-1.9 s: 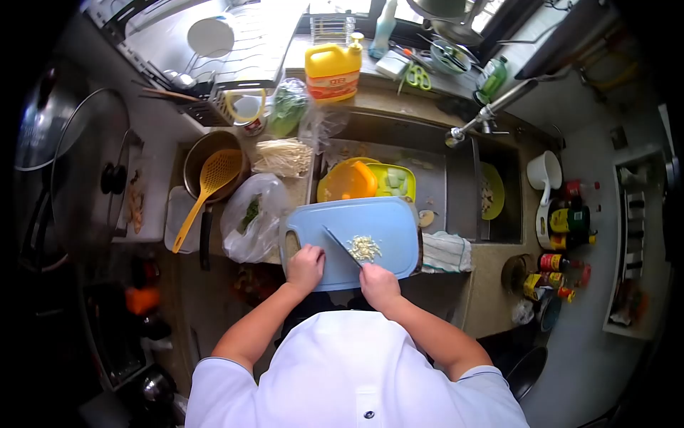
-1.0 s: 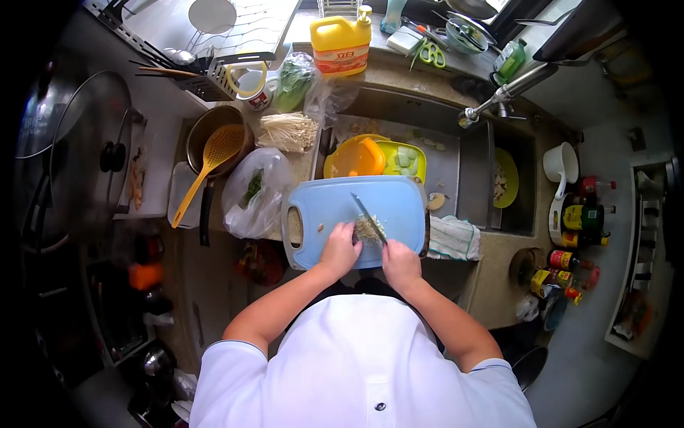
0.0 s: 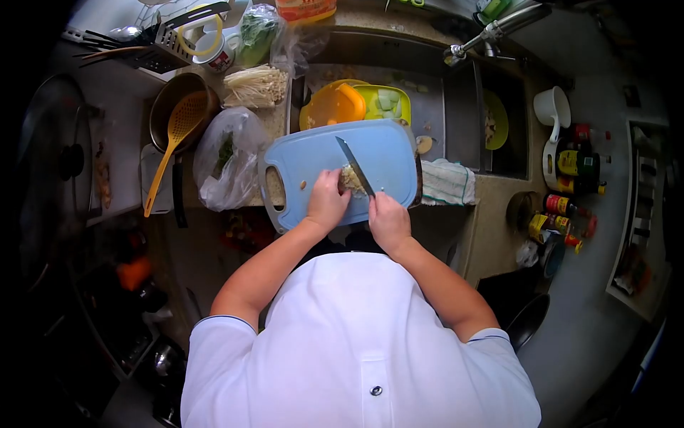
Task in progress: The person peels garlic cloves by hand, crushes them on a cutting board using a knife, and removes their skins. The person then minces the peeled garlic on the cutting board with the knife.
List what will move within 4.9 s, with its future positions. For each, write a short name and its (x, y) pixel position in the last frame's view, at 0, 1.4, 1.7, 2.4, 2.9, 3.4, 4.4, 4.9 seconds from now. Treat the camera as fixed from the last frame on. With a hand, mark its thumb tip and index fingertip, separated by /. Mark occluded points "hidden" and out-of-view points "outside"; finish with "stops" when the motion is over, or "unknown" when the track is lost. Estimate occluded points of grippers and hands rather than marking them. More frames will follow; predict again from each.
white-handled cleaver knife: (358, 171) (344, 171) (354, 168) (350, 172) (351, 187) (358, 169) (379, 206) (381, 204)
left hand: (347, 190)/(343, 171) (339, 190)/(338, 174) (341, 190)/(340, 172) (343, 198)/(336, 179) (315, 194)/(307, 189) (332, 194)/(323, 185) (369, 217)/(383, 193) (365, 210)/(381, 186)
right hand: (370, 199)/(376, 204) (352, 200)/(356, 207) (359, 199)/(363, 206) (370, 196)/(376, 199) (381, 201)/(386, 200) (380, 182)/(387, 182) (394, 214)/(397, 210) (398, 210)/(400, 211)

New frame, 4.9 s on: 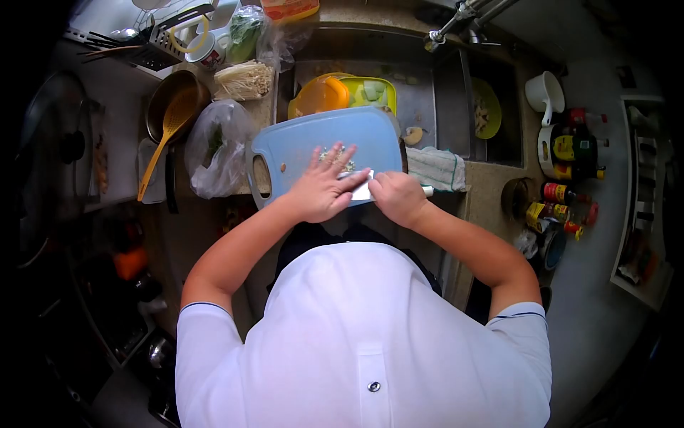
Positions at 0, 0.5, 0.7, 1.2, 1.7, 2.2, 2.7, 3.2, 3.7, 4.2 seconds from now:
white-handled cleaver knife: (360, 185) (370, 167) (364, 156) (358, 159) (313, 179) (315, 192) (316, 185) (350, 160) (370, 150) (370, 150)
small garlic clove: (283, 167) (283, 167) (283, 167) hidden hidden hidden hidden hidden (319, 162) (323, 164)
left hand: (345, 192)/(361, 168) (315, 168)/(311, 147) (330, 180)/(326, 156) (287, 174)/(282, 166) (276, 169)/(274, 157) (310, 146)/(302, 121) (291, 131)/(282, 112) (312, 167)/(312, 161) (314, 161)/(319, 157) (315, 163)/(321, 158)
right hand: (378, 192)/(381, 192) (387, 188)/(391, 187) (378, 178)/(383, 182) (368, 188)/(371, 186) (327, 211)/(327, 194) (316, 216)/(320, 200) (322, 212)/(326, 197) (355, 187)/(359, 189) (338, 172)/(345, 172) (325, 169)/(327, 171)

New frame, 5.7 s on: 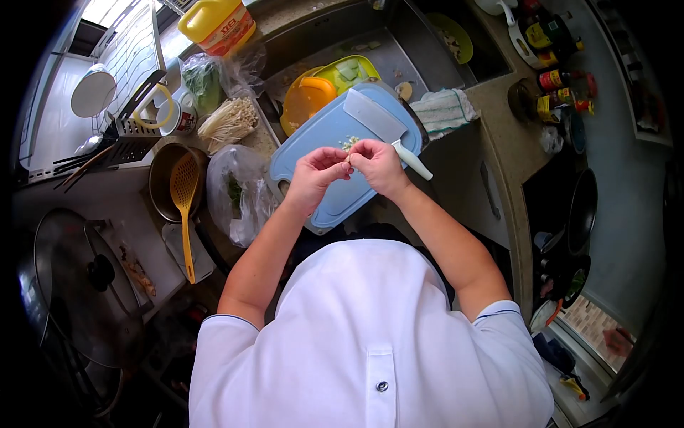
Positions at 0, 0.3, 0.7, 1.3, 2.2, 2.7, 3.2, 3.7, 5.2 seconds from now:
white-handled cleaver knife: (381, 122) (381, 122) (381, 122) (381, 122) (339, 175) (347, 171) (341, 175) (341, 175) (344, 165)
small garlic clove: (348, 159) (348, 158) (346, 161) hidden hidden (335, 169) hidden hidden hidden
left hand: (345, 165)/(346, 156) (344, 164)/(345, 157) (336, 159)/(342, 157) (330, 173)/(331, 169) (334, 180)/(335, 173) (333, 174)/(331, 171) (333, 177)/(332, 174) (334, 177)/(332, 172) (324, 169)/(322, 166)
right hand: (350, 156)/(349, 157) (351, 157)/(350, 160) (349, 156)/(348, 161) (352, 99)/(352, 93) (363, 196)/(363, 190) (366, 189)/(365, 190) (362, 196)/(364, 190) (360, 198)/(363, 192) (368, 181)/(368, 180)

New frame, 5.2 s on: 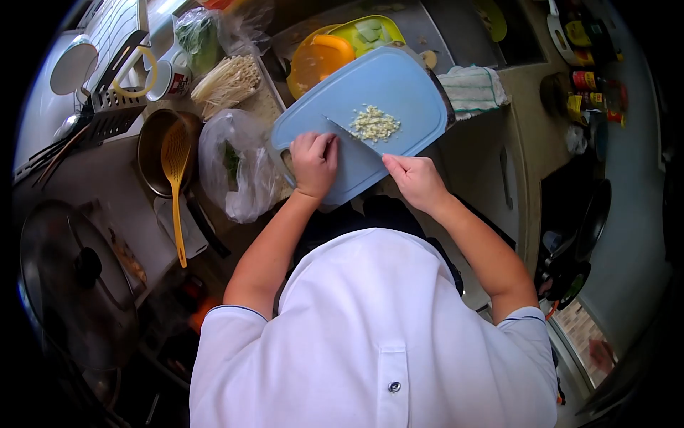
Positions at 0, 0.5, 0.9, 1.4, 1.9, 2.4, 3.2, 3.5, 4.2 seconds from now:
white-handled cleaver knife: (360, 140) (354, 139) (358, 136) (403, 114) (390, 107) (375, 152) (391, 124) (388, 126) (376, 145)
pile of minced garlic: (375, 124) (375, 124) (375, 124) (375, 124) (375, 124) (366, 122) (369, 130) (369, 130) (358, 135)
left hand: (335, 141)/(333, 138) (336, 145)/(335, 141) (343, 145)/(342, 140) (347, 132)/(336, 117) (332, 135)/(330, 127) (359, 132)/(338, 104) (312, 124)/(312, 119) (335, 121)/(336, 112) (359, 134)/(341, 128)
right hand: (386, 161)/(386, 158) (381, 159)/(380, 160) (384, 157)/(388, 165) (415, 146)/(413, 162) (403, 137)/(405, 142) (385, 174)/(394, 155) (404, 153)/(406, 148) (391, 160)/(393, 155) (395, 165)/(388, 192)

